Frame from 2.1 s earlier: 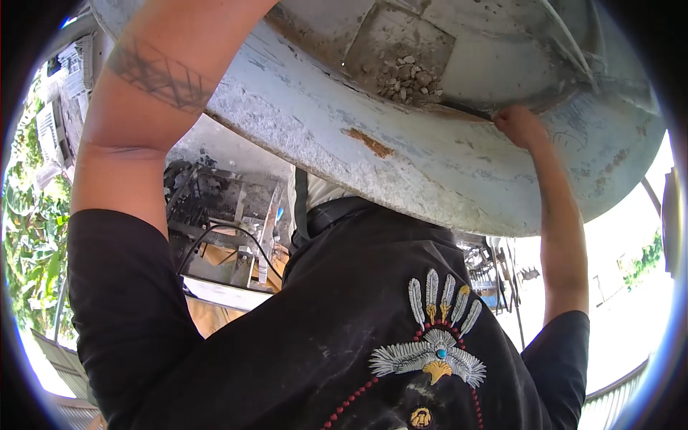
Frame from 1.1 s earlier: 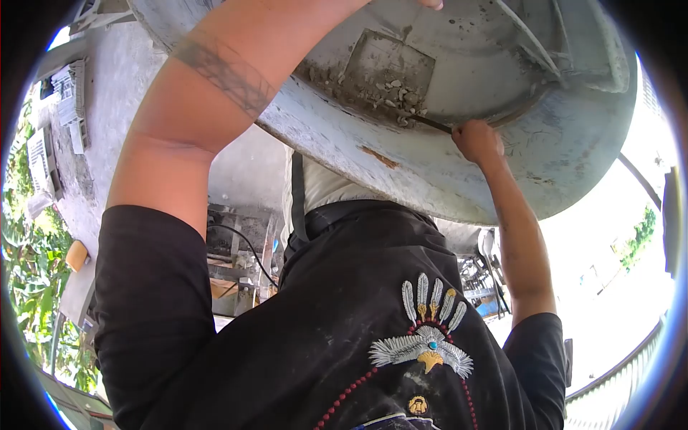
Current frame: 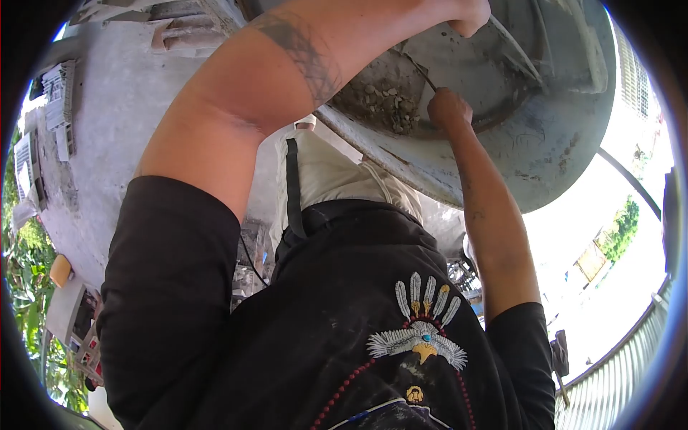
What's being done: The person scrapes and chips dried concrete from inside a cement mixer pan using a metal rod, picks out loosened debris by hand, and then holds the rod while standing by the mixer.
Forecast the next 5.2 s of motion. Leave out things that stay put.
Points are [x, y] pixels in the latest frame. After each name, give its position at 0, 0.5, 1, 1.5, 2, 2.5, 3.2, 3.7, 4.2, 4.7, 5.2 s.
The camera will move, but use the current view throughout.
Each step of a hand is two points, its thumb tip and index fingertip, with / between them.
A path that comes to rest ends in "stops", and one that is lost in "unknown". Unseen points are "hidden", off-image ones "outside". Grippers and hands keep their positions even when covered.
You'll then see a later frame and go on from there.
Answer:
dark metal rod: [420, 72] [407, 75] [408, 74] [404, 64] [419, 85] [433, 107] [448, 85] [449, 90] [434, 91] [422, 110] [451, 106]
left hand: [453, 21]/[453, 17] [455, 12]/[457, 7] [445, 13]/[443, 9] outside unknown
right hand: [439, 105]/[440, 102] [421, 106]/[423, 102] [425, 107]/[423, 98] [434, 94]/[440, 96] unknown

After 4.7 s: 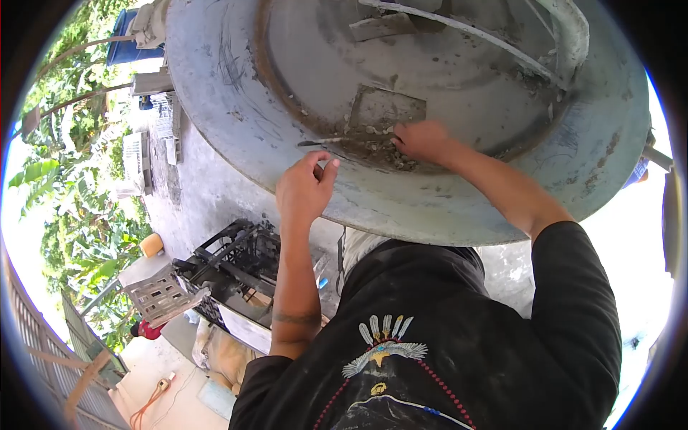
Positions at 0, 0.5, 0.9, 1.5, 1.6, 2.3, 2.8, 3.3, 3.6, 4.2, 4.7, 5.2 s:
dark metal rod: [350, 139] [399, 130] [420, 146] [422, 149] [422, 149] [416, 141] [422, 149] [419, 132] [419, 136] [416, 138] [415, 159] [406, 122]
right hand: [403, 134]/[412, 131] [432, 135]/[440, 135] [446, 151]/[458, 155] [447, 145]/[457, 146] [447, 148]/[457, 149] [445, 135]/[458, 139] [443, 142]/[453, 145] [443, 126]/[452, 130] [445, 130]/[455, 132] [442, 136]/[447, 136] [442, 157]/[444, 157] [426, 126]/[437, 130]

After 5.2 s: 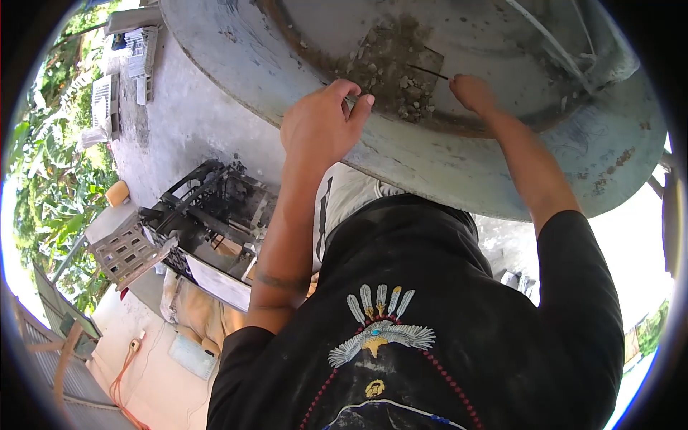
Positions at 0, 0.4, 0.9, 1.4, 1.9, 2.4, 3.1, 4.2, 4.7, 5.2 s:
dark metal rod: [429, 72] [434, 62] [414, 72] [412, 61] [412, 74] [503, 82] [577, 104] [571, 103] [597, 108] [588, 105]
left hand: [369, 100]/[353, 96] [370, 106]/[355, 104] [363, 118]/[351, 114] [362, 134]/[353, 123] [367, 133]/[356, 120] [380, 117]/[363, 107] [377, 101]/[364, 101] [372, 98]/[359, 100] [366, 94]/[353, 96] [366, 95]/[355, 98]
right hand: [451, 81]/[460, 89] [455, 72]/[465, 81] [438, 82]/[451, 88] [442, 80]/[447, 80] [449, 96]/[451, 93] [548, 105]/[550, 103] [574, 115]/[575, 116] [577, 113]/[576, 113] [602, 127]/[601, 125] [581, 126]/[580, 125]

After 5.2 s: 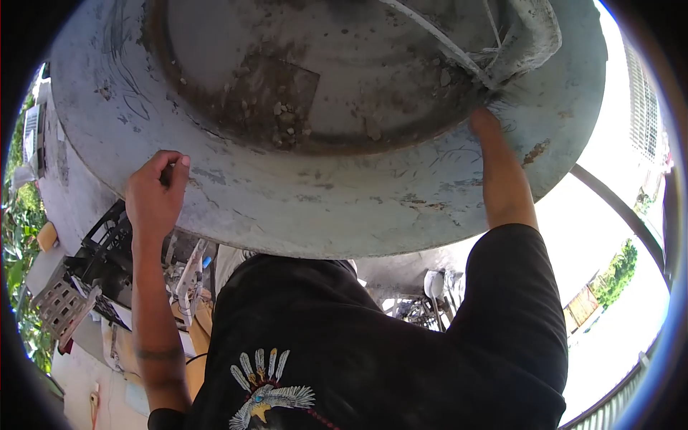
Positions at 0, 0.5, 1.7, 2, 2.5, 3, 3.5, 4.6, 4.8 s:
dark metal rod: [490, 102] [482, 101] [424, 119] [384, 129] [346, 119] [288, 108] [279, 298] [158, 219] [119, 306]
left hand: [184, 159]/[179, 161] [180, 160]/[176, 162] [165, 163]/[165, 167] [161, 160]/[162, 164] [168, 160]/[167, 161] [293, 172]/[288, 126] [306, 277]/[303, 258] [196, 196]/[210, 183] [155, 274]/[162, 271]
right hand: [480, 125]/[479, 124] [497, 113]/[496, 113] [445, 133]/[446, 138] [421, 136]/[415, 132] [431, 103]/[432, 100] [327, 146]/[325, 134] [287, 417]/[283, 359] [88, 270]/[111, 254] [87, 375]/[99, 318]

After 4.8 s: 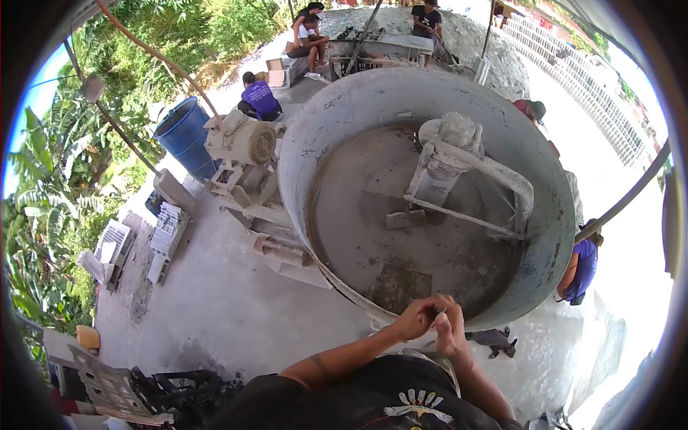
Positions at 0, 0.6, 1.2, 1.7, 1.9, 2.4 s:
dark metal rod: [435, 313] [469, 322] [511, 300] [532, 281] [525, 273] [478, 284]
left hand: [438, 316]/[445, 311] [468, 331]/[472, 327] [499, 308]/[496, 309] [517, 288]/[513, 292] [510, 281]/[503, 288] [469, 287]/[459, 295]
right hand: [437, 316]/[427, 313] [514, 306]/[487, 332] [566, 273]/[550, 296] [573, 249]/[563, 272] [571, 246]/[557, 270] [537, 263]/[518, 286]

